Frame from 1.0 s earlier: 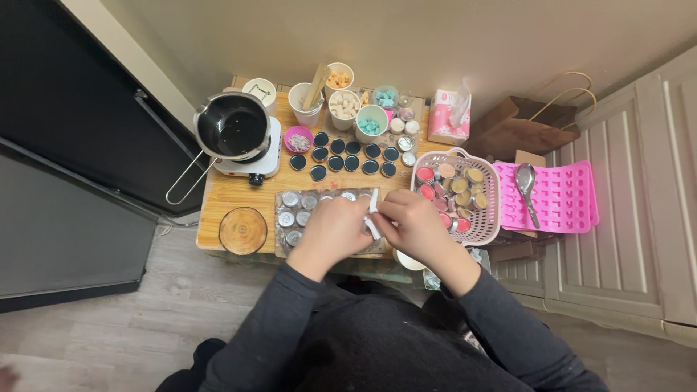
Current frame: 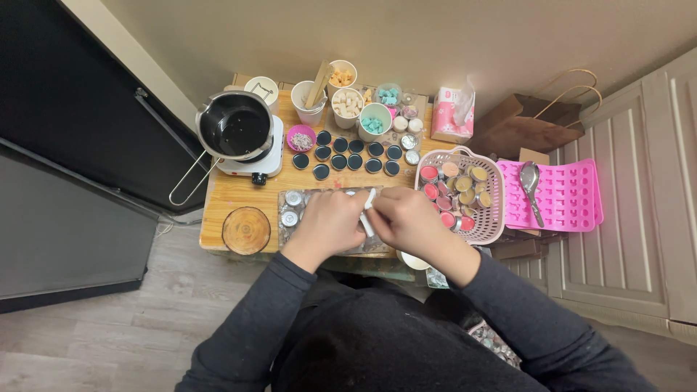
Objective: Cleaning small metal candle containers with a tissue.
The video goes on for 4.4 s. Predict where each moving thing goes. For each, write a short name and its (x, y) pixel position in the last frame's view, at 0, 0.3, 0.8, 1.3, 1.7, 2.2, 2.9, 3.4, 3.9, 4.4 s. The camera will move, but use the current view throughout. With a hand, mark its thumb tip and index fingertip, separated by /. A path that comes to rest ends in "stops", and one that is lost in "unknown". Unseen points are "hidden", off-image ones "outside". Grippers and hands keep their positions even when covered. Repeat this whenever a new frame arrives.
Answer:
white tissue: (367, 219) (373, 228) (371, 225) (373, 236) (376, 230) (370, 234) (370, 237) (378, 237) (378, 230) (374, 228)
left hand: (367, 221)/(360, 209) (360, 219)/(361, 211) (367, 222)/(362, 216) (365, 251)/(366, 234) (373, 222)/(366, 218) (371, 247)/(366, 231) (372, 249)/(367, 235) (366, 234)/(363, 225) (379, 224)/(366, 220) (379, 243)/(373, 236)
right hand: (370, 213)/(377, 213) (373, 215)/(380, 225) (373, 214)/(381, 218) (372, 232)/(386, 231) (378, 217)/(381, 224) (368, 230)/(381, 227) (366, 233)/(380, 232) (375, 230)/(388, 232) (376, 219)/(385, 227) (377, 227)/(387, 220)

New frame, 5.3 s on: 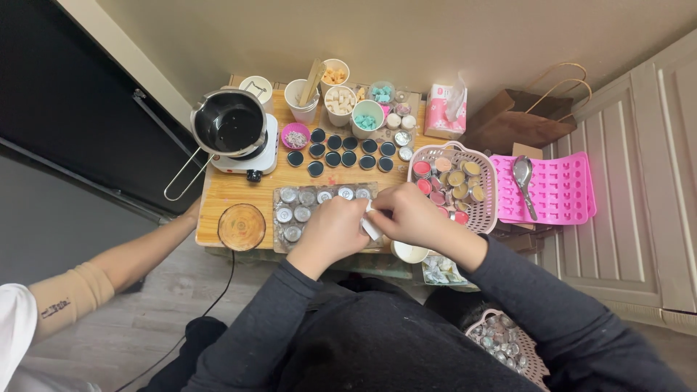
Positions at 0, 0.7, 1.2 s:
left hand: (374, 226)/(365, 216) (371, 238)/(365, 221) (362, 217)/(357, 213)
right hand: (371, 215)/(377, 215) (369, 225)/(378, 230) (366, 217)/(374, 229)

